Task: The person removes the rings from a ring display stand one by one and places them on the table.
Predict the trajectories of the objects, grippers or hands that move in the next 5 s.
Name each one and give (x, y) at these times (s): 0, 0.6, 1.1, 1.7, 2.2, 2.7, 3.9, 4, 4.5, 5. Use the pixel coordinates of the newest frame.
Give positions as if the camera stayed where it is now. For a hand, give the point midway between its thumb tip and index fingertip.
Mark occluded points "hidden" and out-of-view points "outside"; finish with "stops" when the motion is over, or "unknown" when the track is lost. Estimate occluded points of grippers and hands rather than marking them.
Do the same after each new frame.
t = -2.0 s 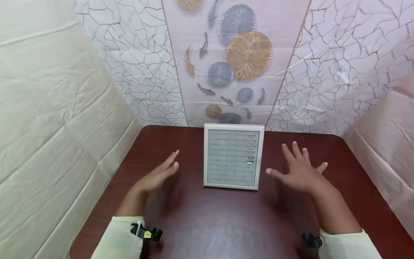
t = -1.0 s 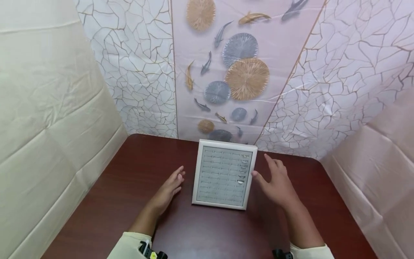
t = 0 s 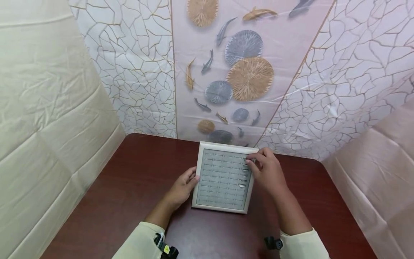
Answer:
gold ring: (248, 160) (246, 160) (252, 163) (267, 185) (270, 199) stops
right hand: (251, 160) (250, 159) (256, 163) (272, 185) (274, 196) (271, 200) (273, 180) (272, 173) (265, 163) (253, 165)

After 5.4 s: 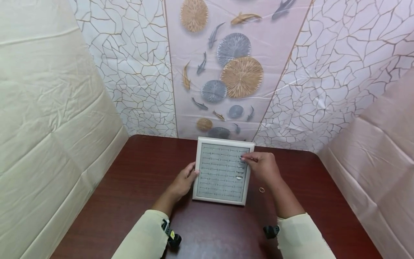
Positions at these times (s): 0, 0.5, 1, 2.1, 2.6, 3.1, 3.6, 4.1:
thin silver ring: (242, 158) (242, 158) (243, 159) (245, 159) (250, 160) (256, 163) (262, 166) (266, 169)
right hand: (245, 157) (245, 158) (247, 159) (249, 161) (255, 163) (262, 166) (267, 169) (271, 171)

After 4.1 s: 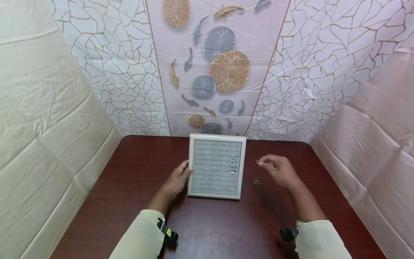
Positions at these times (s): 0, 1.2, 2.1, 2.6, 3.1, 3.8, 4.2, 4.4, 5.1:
thin silver ring: (258, 162) (258, 178) (256, 186) stops
right hand: (263, 164) (263, 179) (261, 187) (261, 188) (262, 186) (258, 169) (250, 162) (247, 160) (239, 158)

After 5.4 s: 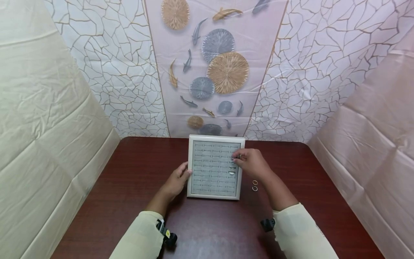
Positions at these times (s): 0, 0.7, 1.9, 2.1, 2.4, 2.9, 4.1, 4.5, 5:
thin metal ring: (233, 159) (233, 158) (237, 159) (239, 160) (242, 160) (248, 160) (258, 185) (258, 190) (256, 193)
right hand: (237, 159) (238, 160) (243, 160) (244, 160) (248, 161) (253, 164) (265, 186) (264, 192) (263, 195)

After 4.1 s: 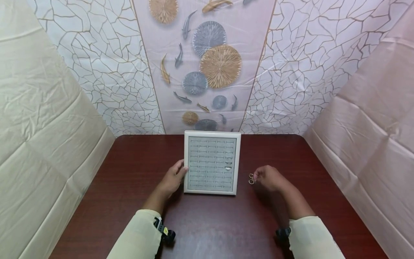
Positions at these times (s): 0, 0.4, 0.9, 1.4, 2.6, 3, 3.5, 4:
thin metal ring: (254, 179) (254, 184) (252, 187) stops
right hand: (260, 180) (260, 185) (259, 189) (258, 190) (258, 183) (254, 175) (249, 169) (243, 164)

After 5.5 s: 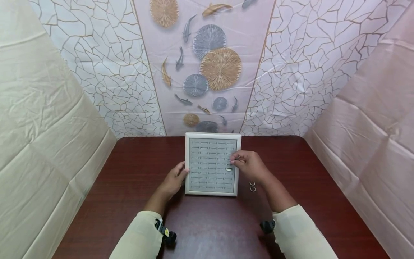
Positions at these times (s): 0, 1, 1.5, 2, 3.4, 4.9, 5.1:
thin metal ring: (231, 161) (246, 169) (253, 185) (253, 194) stops
right hand: (235, 162) (250, 172) (257, 186) (257, 193) (255, 185) (233, 166) (233, 166)

